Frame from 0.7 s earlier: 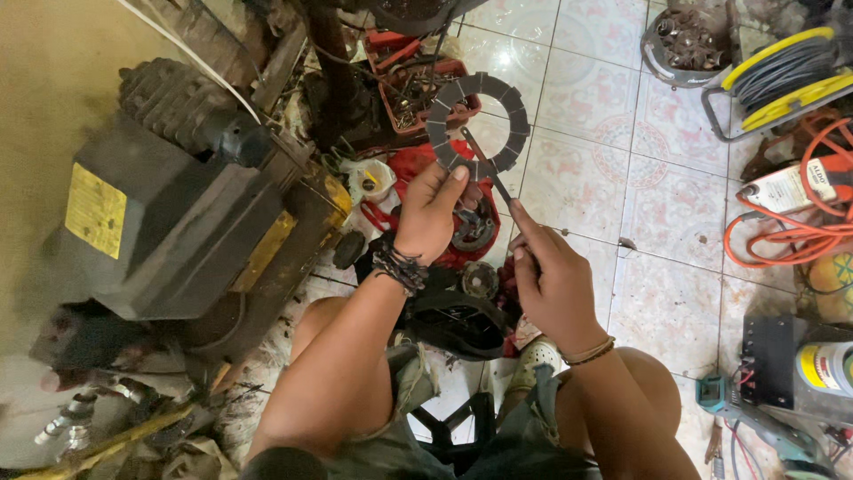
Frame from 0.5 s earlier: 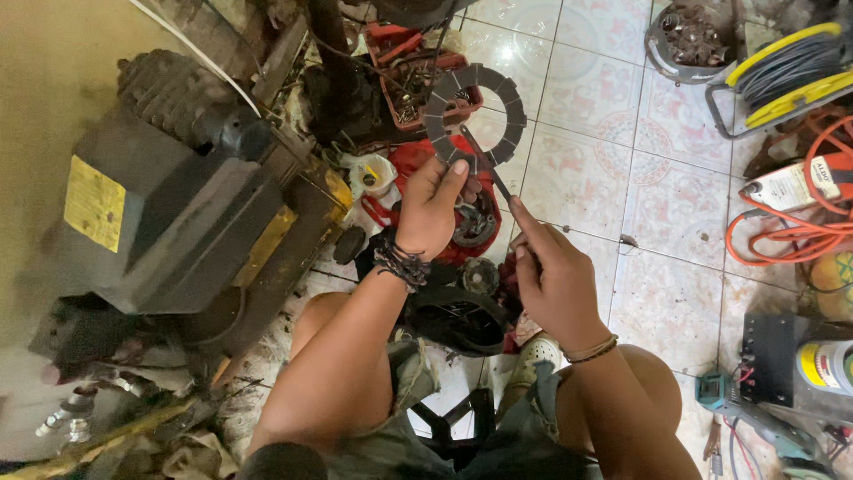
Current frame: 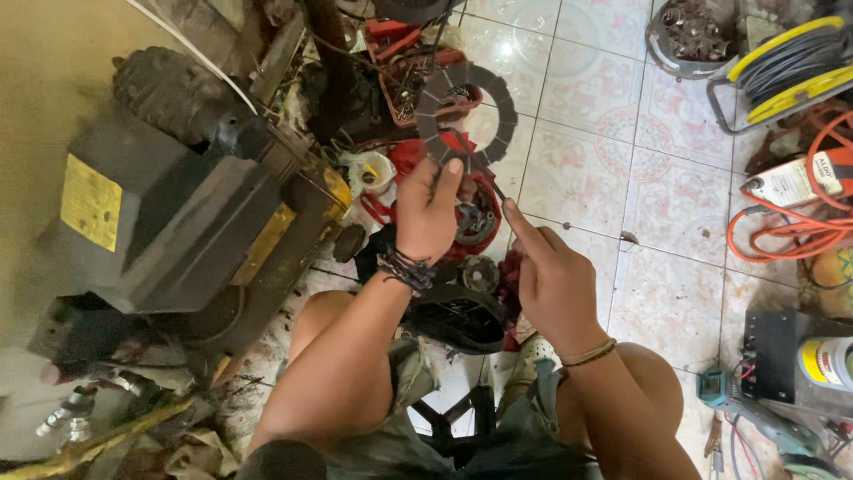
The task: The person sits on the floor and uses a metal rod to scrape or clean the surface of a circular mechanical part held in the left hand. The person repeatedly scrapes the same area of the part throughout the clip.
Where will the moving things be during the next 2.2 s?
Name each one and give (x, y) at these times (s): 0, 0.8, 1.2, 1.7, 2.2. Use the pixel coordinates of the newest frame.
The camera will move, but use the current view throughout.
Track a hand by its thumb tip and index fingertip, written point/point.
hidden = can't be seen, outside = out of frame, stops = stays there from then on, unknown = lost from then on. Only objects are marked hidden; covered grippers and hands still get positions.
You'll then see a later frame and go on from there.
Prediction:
dark ring-shaped clutch plate: (465, 115) (426, 89) (469, 102) (464, 105) (448, 100)
thin flat metal rod: (489, 180) (497, 165) (513, 154) (495, 177) (489, 181)
left hand: (449, 162)/(467, 186) (412, 140)/(434, 149) (443, 160)/(464, 163) (443, 158)/(464, 166) (433, 149)/(452, 160)
right hand: (536, 251)/(506, 203) (548, 244)/(523, 202) (555, 241)/(540, 198) (544, 249)/(518, 203) (540, 253)/(509, 206)

